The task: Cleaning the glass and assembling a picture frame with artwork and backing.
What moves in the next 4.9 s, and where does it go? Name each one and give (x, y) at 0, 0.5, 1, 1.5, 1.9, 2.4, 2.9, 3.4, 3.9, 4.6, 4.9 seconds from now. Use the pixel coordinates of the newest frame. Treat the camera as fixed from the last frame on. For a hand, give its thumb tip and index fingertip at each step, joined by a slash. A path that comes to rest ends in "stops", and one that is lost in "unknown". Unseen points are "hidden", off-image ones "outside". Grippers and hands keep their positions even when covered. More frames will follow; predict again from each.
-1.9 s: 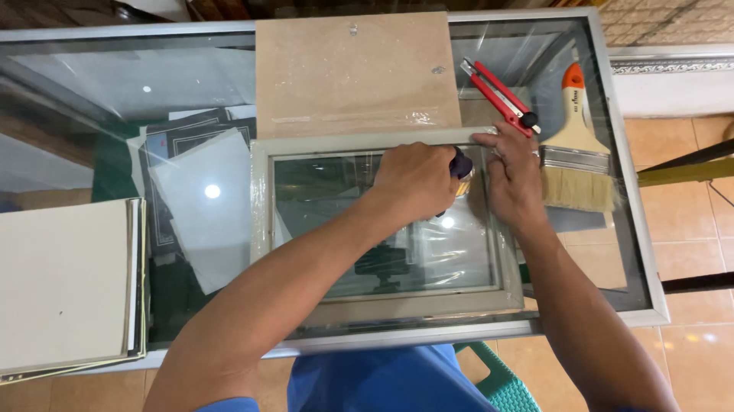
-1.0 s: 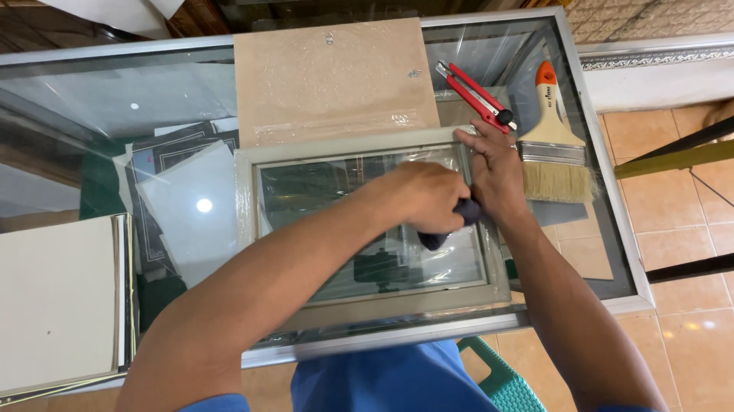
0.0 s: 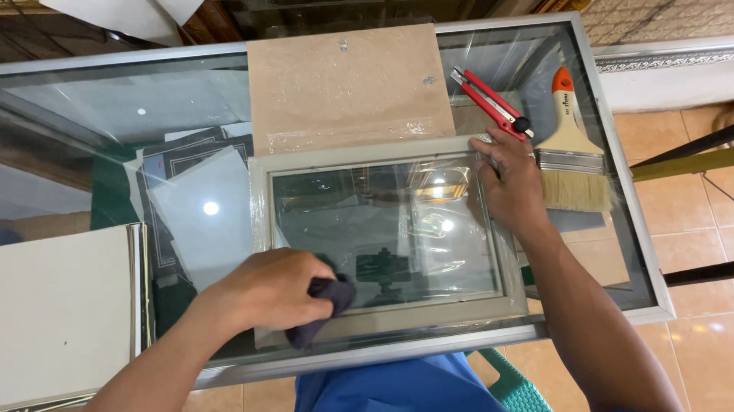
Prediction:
dark navy cleaning cloth: (327, 301) (443, 236) (332, 238) (470, 197) (340, 217) (456, 184) (467, 171) (436, 197) (307, 213) (283, 204) (356, 223)
left hand: (325, 306)/(317, 311) (442, 250)/(431, 240) (331, 252)/(314, 240) (469, 212)/(461, 204) (342, 232)/(323, 227) (459, 189)/(440, 185) (459, 161)/(460, 168) (265, 173)/(260, 159) (268, 173)/(265, 165) (265, 173)/(266, 165) (278, 174)/(268, 166)
right hand: (479, 166)/(470, 141) (480, 167)/(469, 144) (482, 167)/(471, 145) (482, 166)/(473, 142) (485, 170)/(472, 150) (488, 163)/(474, 147) (451, 200)/(477, 150) (454, 225)/(436, 183) (333, 236)/(305, 208) (305, 222)/(274, 193) (373, 245)/(347, 214)

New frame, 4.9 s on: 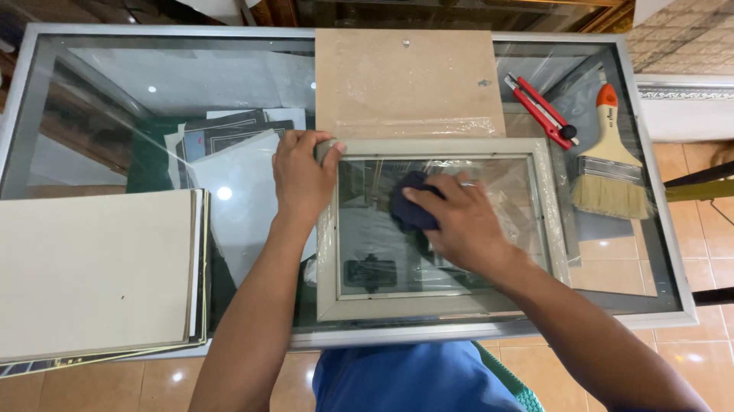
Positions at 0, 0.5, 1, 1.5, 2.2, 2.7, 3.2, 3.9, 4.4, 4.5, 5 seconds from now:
dark navy cleaning cloth: (413, 201) (447, 206) (463, 226) (378, 196) (449, 234) (436, 238) (435, 247) (400, 258) (356, 172) (362, 174) (535, 191)
right hand: (426, 223)/(407, 191) (441, 226)/(448, 183) (453, 246)/(447, 222) (370, 221)/(362, 193) (448, 262)/(431, 239) (430, 273)/(417, 246) (447, 286)/(424, 266) (421, 295)/(388, 263) (367, 186)/(345, 159) (377, 190)/(355, 161) (545, 202)/(530, 171)

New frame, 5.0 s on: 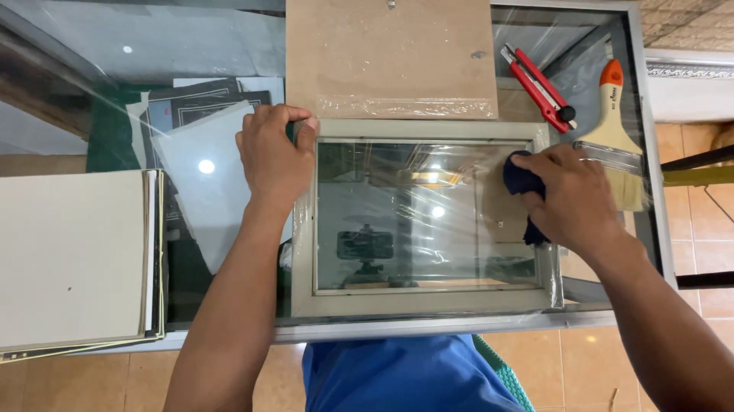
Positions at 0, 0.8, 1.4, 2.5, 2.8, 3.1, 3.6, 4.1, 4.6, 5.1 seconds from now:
dark navy cleaning cloth: (523, 183) (337, 254) (497, 255) (431, 217) (330, 204) (481, 191) (327, 168) (458, 200) (470, 181) (330, 210)
right hand: (533, 195)/(520, 161) (362, 272)/(333, 252) (516, 301)/(490, 272) (433, 243)/(436, 218) (334, 223)/(323, 193) (473, 197)/(485, 175) (314, 198)/(319, 162) (448, 205)/(453, 171) (461, 198)/(476, 172) (340, 235)/(330, 214)

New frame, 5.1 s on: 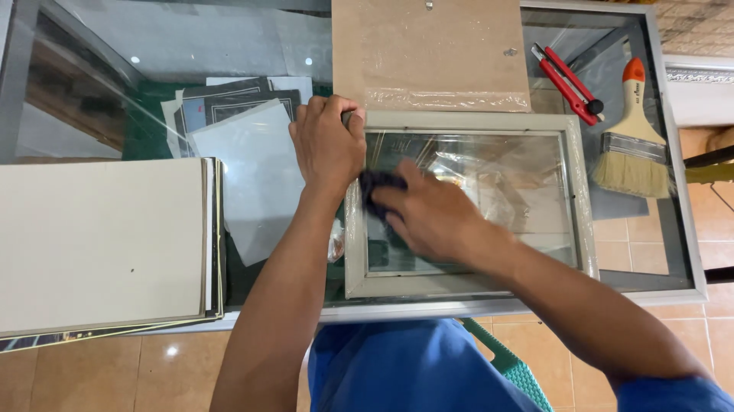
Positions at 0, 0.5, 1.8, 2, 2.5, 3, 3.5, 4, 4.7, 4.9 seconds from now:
dark navy cleaning cloth: (382, 195) (446, 168) (448, 197) (446, 196) (456, 190) (444, 181) (537, 152) (475, 155) (541, 172) (490, 154)
left hand: (360, 113)/(353, 114) (373, 125)/(394, 82) (425, 179)/(449, 180) (433, 179)/(452, 176) (453, 182)/(452, 176) (444, 173)/(431, 169) (378, 131)/(367, 123) (349, 112)/(336, 109) stops
right hand: (393, 218)/(381, 199) (444, 186)/(456, 134) (458, 211)/(467, 151) (457, 212)/(459, 189) (463, 203)/(463, 193) (455, 214)/(440, 165) (551, 132)/(535, 138) (470, 157)/(487, 154) (536, 174)/(566, 165) (479, 165)/(508, 157)

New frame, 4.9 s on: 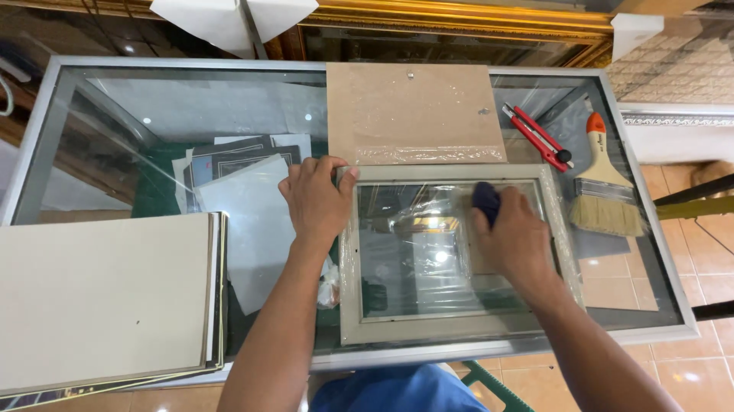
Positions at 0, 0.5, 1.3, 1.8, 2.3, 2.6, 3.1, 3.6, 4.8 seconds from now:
dark navy cleaning cloth: (486, 203) (454, 216) (425, 223) (452, 237) (382, 260) (516, 283) (389, 266) (535, 240) (357, 193)
right hand: (477, 214)/(503, 205) (451, 231)/(473, 218) (420, 236)/(440, 217) (452, 250)/(452, 218) (400, 279)/(374, 251) (527, 302)/(502, 270) (387, 279)/(394, 250) (531, 239)/(550, 229) (369, 205)/(362, 187)

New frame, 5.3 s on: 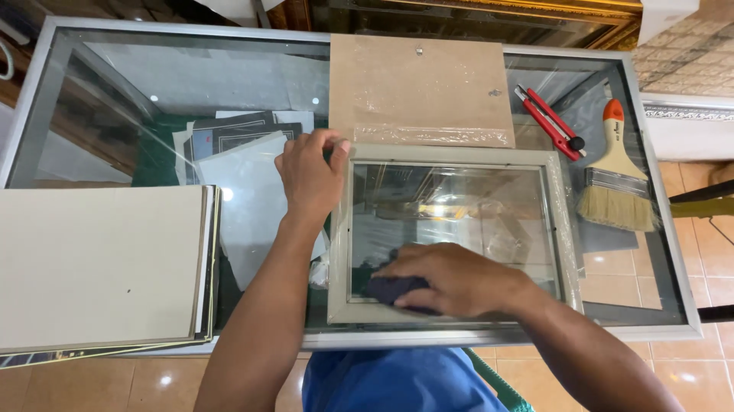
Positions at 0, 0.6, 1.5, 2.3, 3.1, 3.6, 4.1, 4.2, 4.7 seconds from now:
dark navy cleaning cloth: (397, 292) (439, 214) (438, 216) hidden (548, 235) (379, 275) (531, 281) (538, 281) (391, 234)
left hand: (345, 143)/(339, 140) (440, 216)/(439, 173) (436, 212)/(432, 167) (435, 185)/(403, 173) (537, 238)/(533, 226) (367, 261)/(384, 273) (540, 252)/(541, 260) (550, 252)/(546, 255) (388, 238)/(387, 214)
right hand: (400, 303)/(383, 279) (442, 242)/(442, 206) (435, 237)/(450, 179) (559, 172)/(549, 154) (546, 176)/(542, 158) (537, 181)/(534, 160) (543, 181)/(543, 158) (539, 181)/(541, 158) (544, 177)/(538, 156)

